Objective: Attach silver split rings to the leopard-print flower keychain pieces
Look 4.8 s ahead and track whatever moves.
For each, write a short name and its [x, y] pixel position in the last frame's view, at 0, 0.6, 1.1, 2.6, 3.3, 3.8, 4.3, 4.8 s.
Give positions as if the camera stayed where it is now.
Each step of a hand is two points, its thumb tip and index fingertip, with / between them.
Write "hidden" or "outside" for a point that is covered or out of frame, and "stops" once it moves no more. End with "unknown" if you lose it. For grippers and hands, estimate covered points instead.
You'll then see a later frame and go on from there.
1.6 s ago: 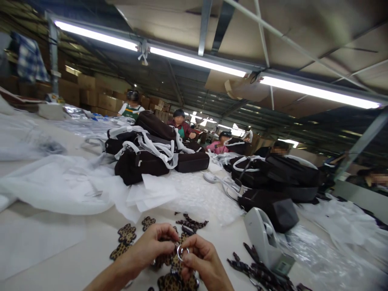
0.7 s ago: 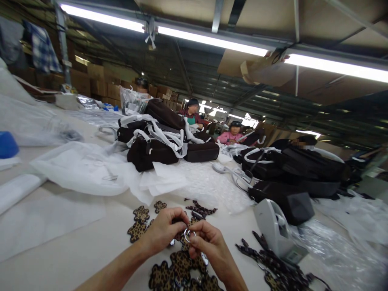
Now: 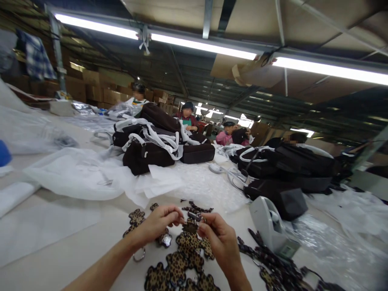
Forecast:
silver split ring: [199, 218] [230, 213] [225, 215] [217, 218] [207, 224] [205, 227] [203, 226] [222, 240]
leopard-print flower charm: [190, 222] [228, 223] [224, 227] [213, 232] [204, 237] [202, 239] [197, 237] [224, 254]
dark braided keychain strap: [194, 211] [206, 214] [209, 227] [199, 216] [205, 218] [204, 222] [199, 225] hidden
left hand: [179, 216]/[184, 221] [197, 223]/[202, 227] [202, 218]/[205, 222] [198, 212]/[202, 211] [205, 221]/[208, 222] [200, 222]/[207, 228] [201, 226]/[200, 234] [188, 211]/[194, 214]
right hand: [200, 223]/[199, 222] [235, 217]/[235, 212] [231, 219]/[230, 217] [224, 222]/[223, 220] [211, 226]/[211, 225] [209, 227]/[208, 226] [206, 223]/[207, 223] [267, 218]/[270, 210]

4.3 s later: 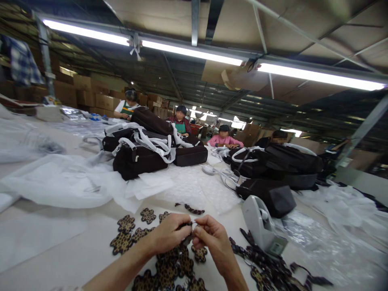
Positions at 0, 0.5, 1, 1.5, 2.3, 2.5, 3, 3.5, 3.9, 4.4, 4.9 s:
silver split ring: [194, 229] [212, 241] [233, 256] stops
silver split ring: hidden hidden [125, 262] [130, 259] [182, 219] [182, 220] [181, 221] [183, 222] [191, 243] [190, 234] [188, 227]
leopard-print flower charm: [187, 241] [213, 256] [245, 273] stops
left hand: [189, 228]/[188, 237] [178, 214]/[184, 217] [157, 195]/[162, 196] [156, 196]/[162, 197] [181, 218]/[178, 223] [182, 219]/[179, 224] [182, 221]/[178, 226] [184, 227]/[182, 225] [170, 210]/[170, 210] [180, 228]/[183, 232] [186, 225]/[187, 229]
right hand: [194, 225]/[195, 225] [252, 216]/[256, 208] [171, 246]/[164, 252] [136, 264]/[128, 272] [185, 219]/[185, 215] [181, 228]/[181, 216] [183, 230]/[182, 218] [186, 220]/[186, 227] [193, 233]/[189, 231] [190, 227]/[189, 230] [185, 223]/[188, 228]

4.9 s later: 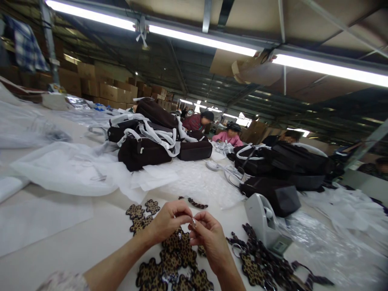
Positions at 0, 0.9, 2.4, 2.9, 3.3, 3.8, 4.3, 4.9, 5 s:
silver split ring: [194, 221] [195, 219] [223, 216] [198, 229] [195, 228] [198, 224] [218, 212] [231, 211] [229, 211]
leopard-print flower charm: [202, 250] [202, 250] [203, 243] [178, 210] [183, 211] [183, 212] [215, 220] [228, 220] [222, 222]
left hand: [192, 219]/[193, 223] [192, 210]/[192, 221] [205, 262]/[206, 245] [189, 210]/[179, 205] [195, 220]/[188, 212] [195, 218]/[192, 216] [185, 220]/[189, 222] [186, 219]/[196, 224] [185, 219]/[196, 225]
right hand: [191, 217]/[194, 221] [193, 226]/[197, 219] [224, 219]/[225, 216] [198, 233]/[201, 230] [195, 232]/[197, 231] [199, 226]/[199, 224] [217, 214]/[217, 214] [232, 215]/[231, 214] [232, 215]/[231, 214]

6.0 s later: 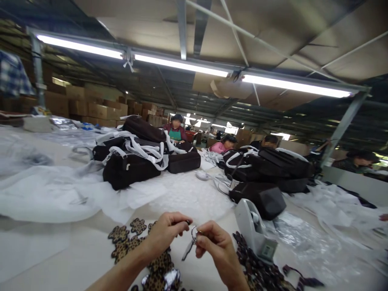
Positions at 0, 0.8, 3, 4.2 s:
silver split ring: [195, 233] [187, 234] hidden hidden
white plastic bag: [45, 196] hidden outside [15, 204]
left hand: [189, 226]/[194, 226] [187, 229]/[196, 232] [71, 238]/[74, 239] [48, 226]/[61, 219]
right hand: [196, 236]/[198, 237] [189, 236]/[192, 234] [73, 214]/[71, 217] [84, 198]/[79, 196]

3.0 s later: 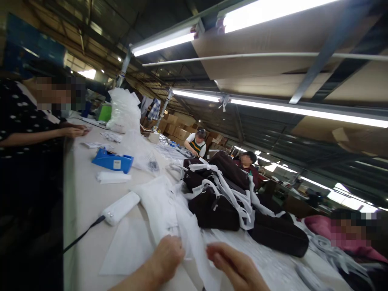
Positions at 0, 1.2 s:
left hand: [180, 262]/[180, 263] [167, 232]/[172, 231]
right hand: [211, 257]/[206, 257] [184, 218]/[180, 213]

